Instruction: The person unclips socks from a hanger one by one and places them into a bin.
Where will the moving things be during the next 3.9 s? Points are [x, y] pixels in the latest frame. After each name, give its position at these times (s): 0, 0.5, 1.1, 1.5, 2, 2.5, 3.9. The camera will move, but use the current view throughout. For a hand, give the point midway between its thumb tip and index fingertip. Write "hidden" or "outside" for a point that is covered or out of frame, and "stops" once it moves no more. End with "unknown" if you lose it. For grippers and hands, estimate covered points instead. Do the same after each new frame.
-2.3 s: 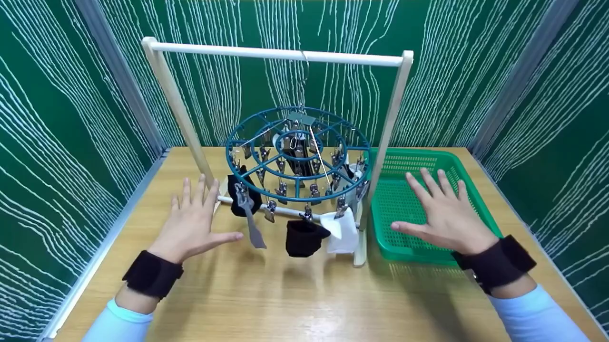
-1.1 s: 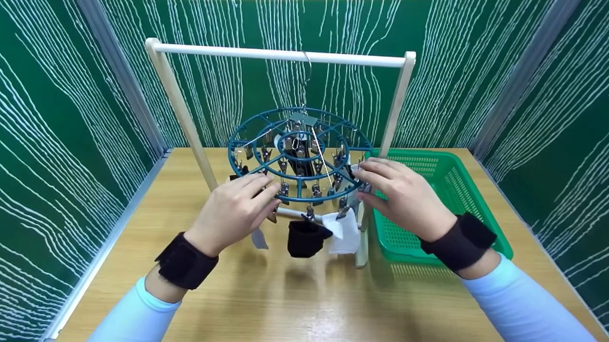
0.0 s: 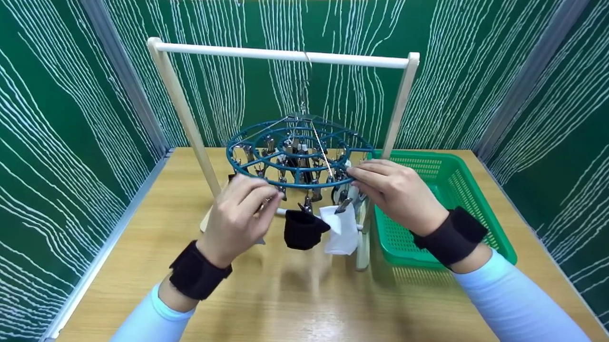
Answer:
black sock: [304, 230] [304, 230] [304, 230] [304, 230] [304, 230] [304, 230] [321, 245]
left hand: [293, 194] [318, 202] [326, 204] [328, 209] [331, 211] stops
right hand: [362, 178] [364, 178] [367, 178] [368, 181] [370, 207] [348, 242] [332, 251]

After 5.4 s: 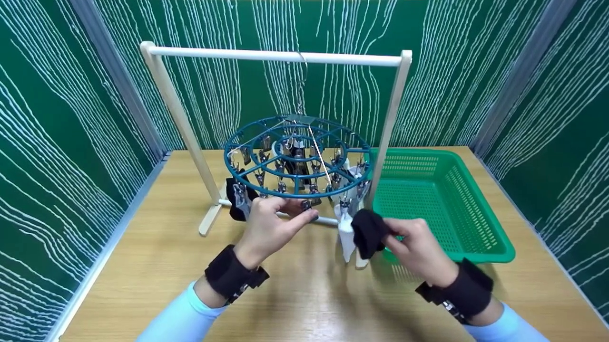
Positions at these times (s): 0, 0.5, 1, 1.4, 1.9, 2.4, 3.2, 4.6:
black sock: [368, 233] [400, 191] [414, 163] [410, 160] [404, 180] [400, 200] [397, 210] [391, 215]
right hand: [386, 230] [420, 191] [433, 164] [430, 160] [428, 180] [423, 197] [418, 210] [410, 162]

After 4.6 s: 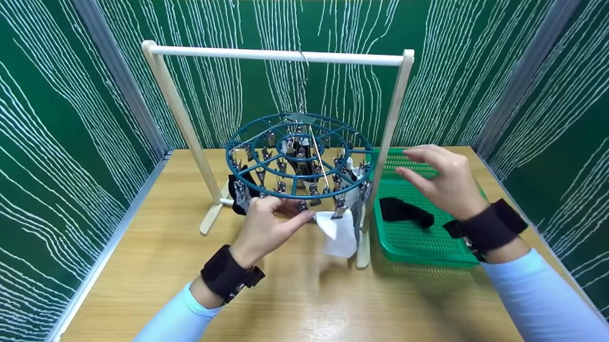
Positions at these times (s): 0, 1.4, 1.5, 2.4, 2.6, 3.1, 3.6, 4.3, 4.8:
left hand: [321, 210] [310, 211] [307, 211] [298, 186] [290, 185] [280, 183] [292, 196] [317, 207] [324, 213]
right hand: [412, 162] [370, 181] [369, 180] [357, 183] [361, 176] stops

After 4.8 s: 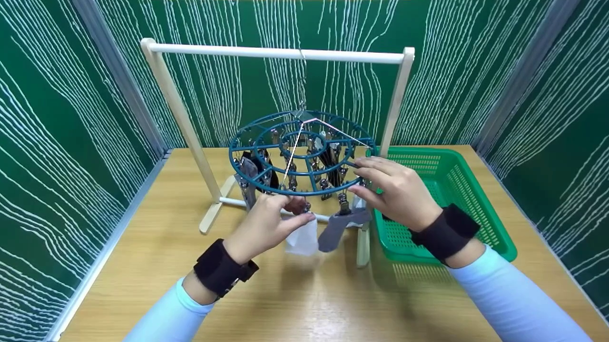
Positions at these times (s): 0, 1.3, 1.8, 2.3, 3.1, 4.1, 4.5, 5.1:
white sock: [302, 237] [302, 237] [318, 232] [319, 235] [318, 257] [365, 242] [388, 215] [412, 176]
right hand: [363, 179] [356, 230] [337, 237] [332, 241] [337, 240] [368, 225] [397, 197] [427, 158]

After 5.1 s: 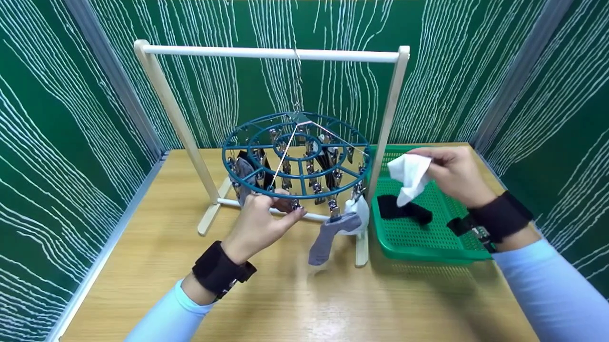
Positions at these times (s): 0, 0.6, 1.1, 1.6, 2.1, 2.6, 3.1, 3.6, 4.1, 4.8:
white sock: [409, 176] [416, 172] [410, 199] [403, 215] [400, 220] [397, 223] stops
left hand: [315, 207] [313, 208] [312, 209] [313, 208] [313, 208] [311, 206] [312, 206] [311, 204] [308, 209] [296, 203]
right hand: [424, 157] [428, 153] [421, 178] [415, 201] [413, 205] [406, 187] [402, 175] [384, 182] [362, 184] [361, 179]

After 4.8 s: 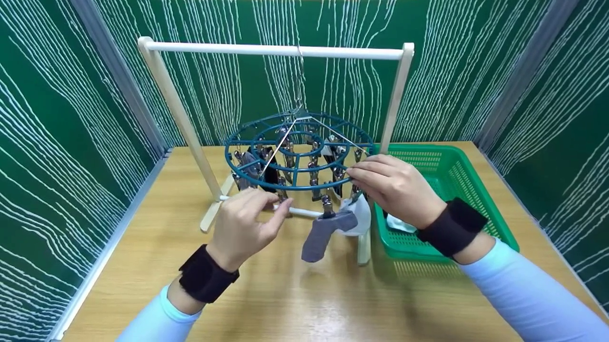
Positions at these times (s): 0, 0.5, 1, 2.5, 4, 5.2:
gray sock: [322, 234] [322, 234] [322, 234] [322, 234] [322, 234] [302, 234]
left hand: [298, 201] [308, 182] [296, 181] [315, 201] [319, 206] [319, 208]
right hand: [363, 177] [355, 179] [356, 173] [358, 178] [343, 232] [323, 233]

